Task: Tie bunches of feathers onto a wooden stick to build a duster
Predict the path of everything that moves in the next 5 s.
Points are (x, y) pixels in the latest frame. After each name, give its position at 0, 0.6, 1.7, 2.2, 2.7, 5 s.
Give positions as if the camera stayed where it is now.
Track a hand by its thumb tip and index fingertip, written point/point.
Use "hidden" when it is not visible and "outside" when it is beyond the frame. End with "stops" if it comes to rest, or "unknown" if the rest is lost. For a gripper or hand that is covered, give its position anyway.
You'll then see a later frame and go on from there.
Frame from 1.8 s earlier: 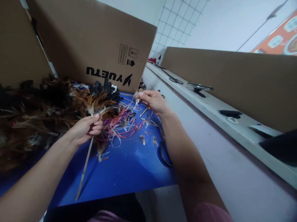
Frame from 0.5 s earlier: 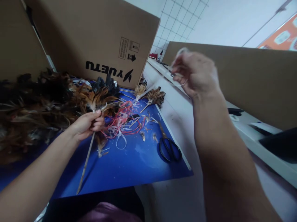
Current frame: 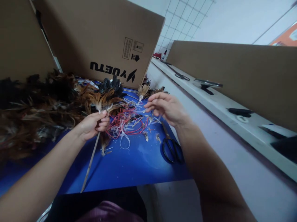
wooden stick with feather bunch: (103, 113) (109, 118) (109, 119) (116, 122) (120, 122) (107, 128)
white tying string: (135, 114) (123, 124) (128, 124) (130, 125) (133, 129) (108, 146)
left hand: (107, 113)/(105, 116) (115, 119)/(111, 123) (116, 121)/(117, 123) (123, 125)/(120, 131) (123, 127)/(118, 131) (104, 135)/(100, 138)
right hand: (153, 102)/(150, 99) (129, 123)/(126, 125) (136, 123)/(133, 128) (136, 123)/(133, 127) (143, 129)/(143, 131) (113, 157)/(113, 162)

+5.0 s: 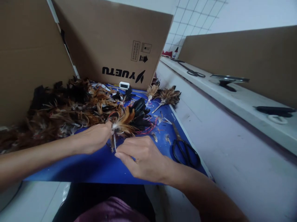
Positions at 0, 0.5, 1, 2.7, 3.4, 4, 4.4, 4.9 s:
wooden stick with feather bunch: (115, 126) (121, 151) (106, 123) (110, 129) (119, 125) (128, 122) (130, 126) (129, 127)
white tying string: (115, 141) (121, 138) (106, 120) (112, 129) (121, 127) (128, 124) (130, 128) (129, 129)
left hand: (113, 132)/(109, 135) (106, 152)/(114, 153) (107, 124)/(104, 132) (113, 129)/(107, 138) (125, 125)/(120, 131) (128, 128)/(126, 130) (128, 127)/(126, 131) (127, 129)/(127, 128)
right hand: (119, 150)/(120, 156) (120, 128)/(122, 129) (112, 134)/(113, 137) (119, 131)/(114, 132) (134, 117)/(128, 128) (128, 123)/(130, 130) (132, 122)/(135, 127) (132, 123)/(138, 129)

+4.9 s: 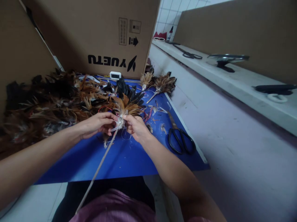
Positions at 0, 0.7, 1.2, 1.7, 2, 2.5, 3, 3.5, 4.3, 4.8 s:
wooden stick with feather bunch: (120, 120) (121, 121) (120, 122) (120, 123) (123, 123) (123, 122) (120, 125) (121, 127) (120, 130) (120, 132)
white tying string: (120, 123) (121, 124) (120, 125) (122, 127) (124, 127) (123, 123) (120, 124) (121, 126) (121, 129) (121, 130)
left hand: (117, 123)/(118, 122) (123, 121)/(124, 124) (123, 124)/(123, 126) (127, 125)/(121, 126) (124, 124)/(122, 120) (124, 123)/(117, 129) (118, 122)/(117, 125) (119, 125)/(117, 128) (121, 126)/(118, 131) (121, 129)/(118, 131)
right hand: (123, 116)/(130, 122) (123, 117)/(128, 123) (120, 118)/(127, 126) (121, 119)/(128, 127) (123, 117)/(131, 124) (124, 116)/(134, 123) (119, 120)/(128, 127) (117, 122)/(126, 129) (121, 128)/(124, 132) (125, 130)/(123, 134)

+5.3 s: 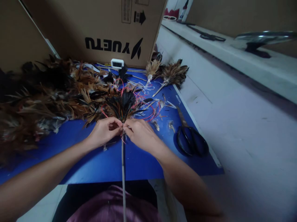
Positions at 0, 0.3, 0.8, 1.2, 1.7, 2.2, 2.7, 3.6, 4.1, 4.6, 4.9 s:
left hand: (124, 129)/(122, 128) (123, 129)/(123, 128) (124, 127)/(122, 130) (123, 128)/(123, 130) (124, 128)/(120, 129) (122, 129)/(116, 128) (117, 132)/(118, 136) (114, 134)/(113, 136) (113, 134)/(112, 138) (113, 134)/(113, 138) (112, 133)/(115, 134)
right hand: (126, 126)/(125, 130) (123, 126)/(123, 128) (125, 118)/(127, 121) (125, 128)/(126, 125) (124, 127)/(124, 129) (120, 127)/(121, 130) (124, 125)/(119, 127) (121, 126)/(118, 125) (121, 125)/(117, 126) (121, 125)/(120, 126) (123, 124)/(119, 124)

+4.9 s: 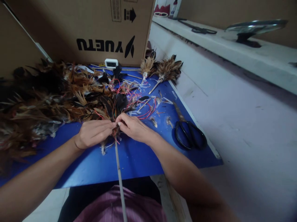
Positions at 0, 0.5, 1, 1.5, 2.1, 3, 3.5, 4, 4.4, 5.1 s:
wooden stick with feather bunch: (115, 128) (116, 122) (116, 123) (116, 125) (115, 127) stops
left hand: (110, 133)/(112, 134) (109, 123)/(114, 123) (109, 123)/(114, 122) (112, 122)/(112, 123) (113, 125)/(112, 127) (116, 126)/(113, 124) (116, 126)/(114, 126) (116, 126)/(113, 124) (115, 126)/(112, 123) (111, 127)/(115, 128)
right hand: (119, 123)/(116, 124) (122, 119)/(119, 119) (124, 120)/(121, 120) (123, 120)/(120, 122) (121, 122)/(120, 124) (121, 127)/(119, 130) stops

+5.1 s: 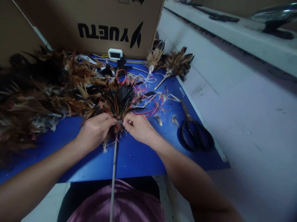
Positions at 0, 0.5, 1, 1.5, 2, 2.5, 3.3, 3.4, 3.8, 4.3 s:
wooden stick with feather bunch: (118, 125) (118, 126) (117, 127) stops
left hand: (113, 123)/(118, 124) (117, 122)/(117, 126) (115, 124)/(117, 128) stops
right hand: (126, 123)/(124, 127) (128, 124)/(125, 127) (127, 125)/(125, 128) (123, 126)/(121, 128) (123, 127)/(122, 129) (123, 127)/(121, 129) (122, 125)/(118, 123) (122, 124)/(115, 119) (121, 124)/(117, 127) (122, 127)/(120, 129)

